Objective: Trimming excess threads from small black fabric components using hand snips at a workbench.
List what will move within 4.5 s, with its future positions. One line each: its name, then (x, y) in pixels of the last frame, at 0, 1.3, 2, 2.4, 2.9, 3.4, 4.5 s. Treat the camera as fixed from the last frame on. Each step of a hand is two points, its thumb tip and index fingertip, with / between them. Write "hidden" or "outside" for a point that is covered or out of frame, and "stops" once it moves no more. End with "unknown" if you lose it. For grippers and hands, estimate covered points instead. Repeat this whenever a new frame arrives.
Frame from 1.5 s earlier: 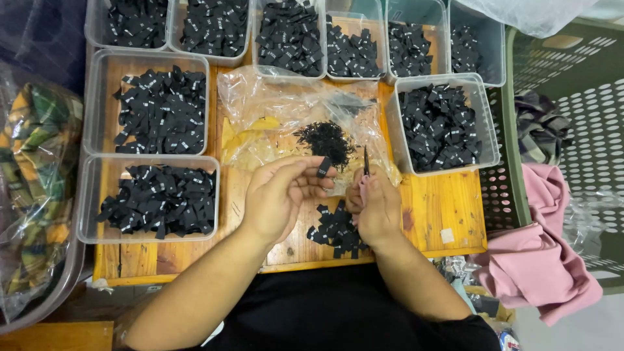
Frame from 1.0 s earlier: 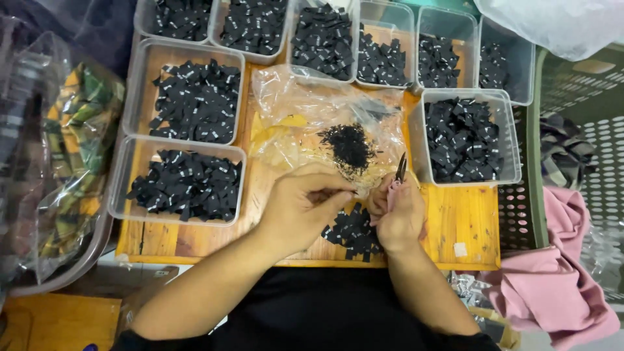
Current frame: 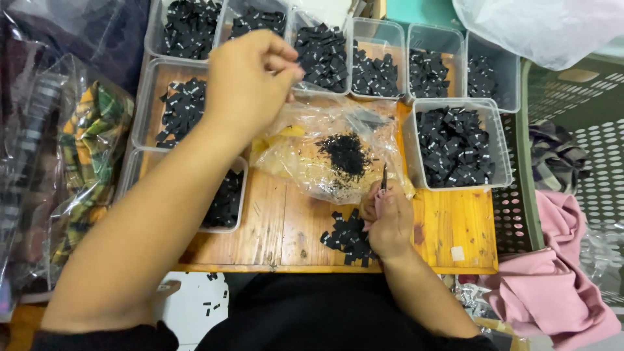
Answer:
pink-handled thread snips: (382, 190) (395, 193) (392, 191) (384, 191) (376, 197) (377, 195) (356, 196)
small black fabric label: hidden hidden hidden (341, 189) (347, 199) (350, 202) (345, 181)
left hand: (299, 71)/(296, 62) (332, 226)/(336, 221) (342, 215)/(346, 209) (334, 190)/(339, 176) (341, 201)/(345, 171) (345, 204)/(351, 170) (340, 184)/(345, 178)
right hand: (390, 196)/(369, 200) (417, 200)/(383, 195) (406, 195)/(377, 196) (396, 192)/(369, 196) (353, 198)/(353, 195) (354, 197)/(354, 193) (361, 196)/(349, 206)

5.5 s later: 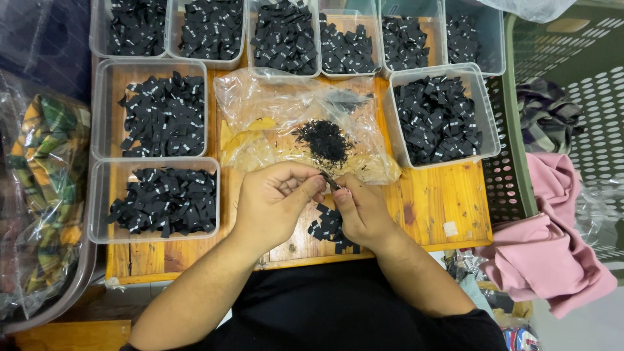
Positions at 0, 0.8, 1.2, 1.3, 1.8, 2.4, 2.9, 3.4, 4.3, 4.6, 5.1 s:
small black fabric label: (323, 175) (318, 171) (317, 174) (318, 174) (317, 173) (316, 173) (313, 170) (313, 168) (301, 170) (312, 169) (317, 171)
left hand: (321, 179)/(325, 175) (318, 176)/(322, 173) (316, 179)/(321, 174) (317, 179)/(321, 174) (316, 179)/(321, 174) (314, 177)/(319, 173) (309, 170)/(312, 163) (310, 172)/(315, 163) (307, 173)/(310, 160) (308, 170)/(306, 153) (311, 174)/(304, 151)

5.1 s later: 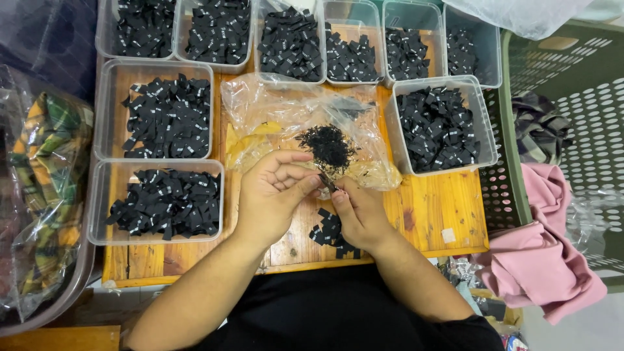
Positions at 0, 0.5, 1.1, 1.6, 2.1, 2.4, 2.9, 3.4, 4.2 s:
pink-handled thread snips: (332, 187) (332, 186) (359, 181) (351, 182) (420, 150) (400, 148) (385, 151) (390, 151) (179, 101)
small black fabric label: (322, 175) (321, 175) (317, 173) (323, 182) (375, 150) (359, 160) (346, 159) (349, 156) hidden
left hand: (316, 178)/(309, 155) (313, 176)/(307, 158) (297, 173)/(311, 154) (308, 194)/(320, 152) (331, 181)/(345, 170) (350, 173)/(353, 162) (332, 156)/(339, 152) (340, 158)/(339, 154) (350, 196)/(351, 191)
right hand: (339, 192)/(331, 199) (338, 191)/(329, 198) (339, 183)/(340, 174) (330, 179)/(334, 172) (380, 154)/(385, 147) (371, 155)/(369, 161) (362, 160)/(357, 158) (364, 154)/(364, 161) (199, 119)/(183, 101)

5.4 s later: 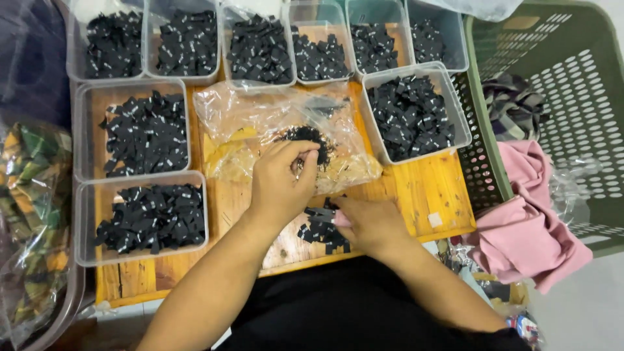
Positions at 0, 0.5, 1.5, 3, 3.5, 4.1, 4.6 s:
pink-handled thread snips: (335, 216) (356, 196) (362, 166) (365, 165) (362, 170) (359, 165) (333, 167)
small black fabric label: hidden hidden (332, 166) (332, 162) (325, 163) (324, 159) (316, 155)
left hand: (314, 153)/(319, 150) (315, 158)/(323, 152) (326, 170)/(327, 151) (328, 168)/(329, 155) (319, 162)/(322, 158) (319, 162)/(321, 151) (308, 156)/(311, 151)
right hand: (336, 221)/(336, 206) (340, 202)/(338, 191) (340, 165)/(337, 161) (338, 166)/(338, 164) (333, 167)/(332, 159) (335, 162)/(329, 156) (339, 169)/(325, 176)

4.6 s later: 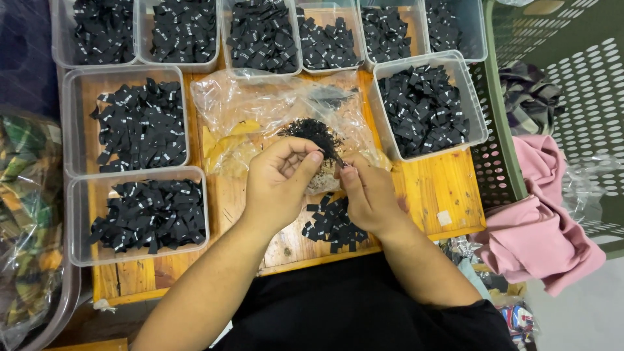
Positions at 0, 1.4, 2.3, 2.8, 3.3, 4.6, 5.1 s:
pink-handled thread snips: (342, 165) (336, 166) (340, 166) (336, 167) (337, 167) (354, 165) (359, 163)
right hand: (349, 167)/(334, 174) (342, 171)/(335, 175) (347, 168)/(340, 179) (343, 172)/(337, 180) (342, 172)/(337, 180) (361, 164)/(349, 185) (368, 162)/(354, 186)

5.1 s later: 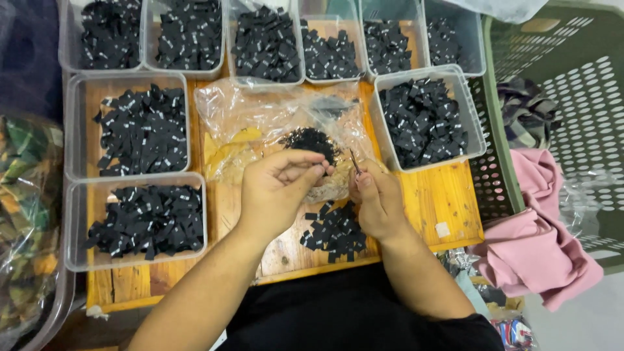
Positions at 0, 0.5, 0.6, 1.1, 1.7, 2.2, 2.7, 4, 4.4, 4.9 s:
pink-handled thread snips: (359, 173) (359, 173) (358, 172) (349, 178) (336, 179) stops
left hand: (321, 169)/(323, 154) (326, 175)/(324, 169) (323, 173)/(320, 168) (320, 165)/(324, 152) (320, 169)/(325, 166) (319, 169)/(325, 167) (320, 167)/(325, 166) (314, 165)/(321, 165) stops
right hand: (368, 172)/(354, 195) (369, 172)/(353, 192) (368, 172)/(352, 193) (357, 177)/(344, 196) (340, 182)/(333, 186) (340, 183)/(331, 188) (341, 180)/(331, 190) (340, 183)/(330, 187) (339, 182)/(332, 189) (338, 182)/(335, 190)

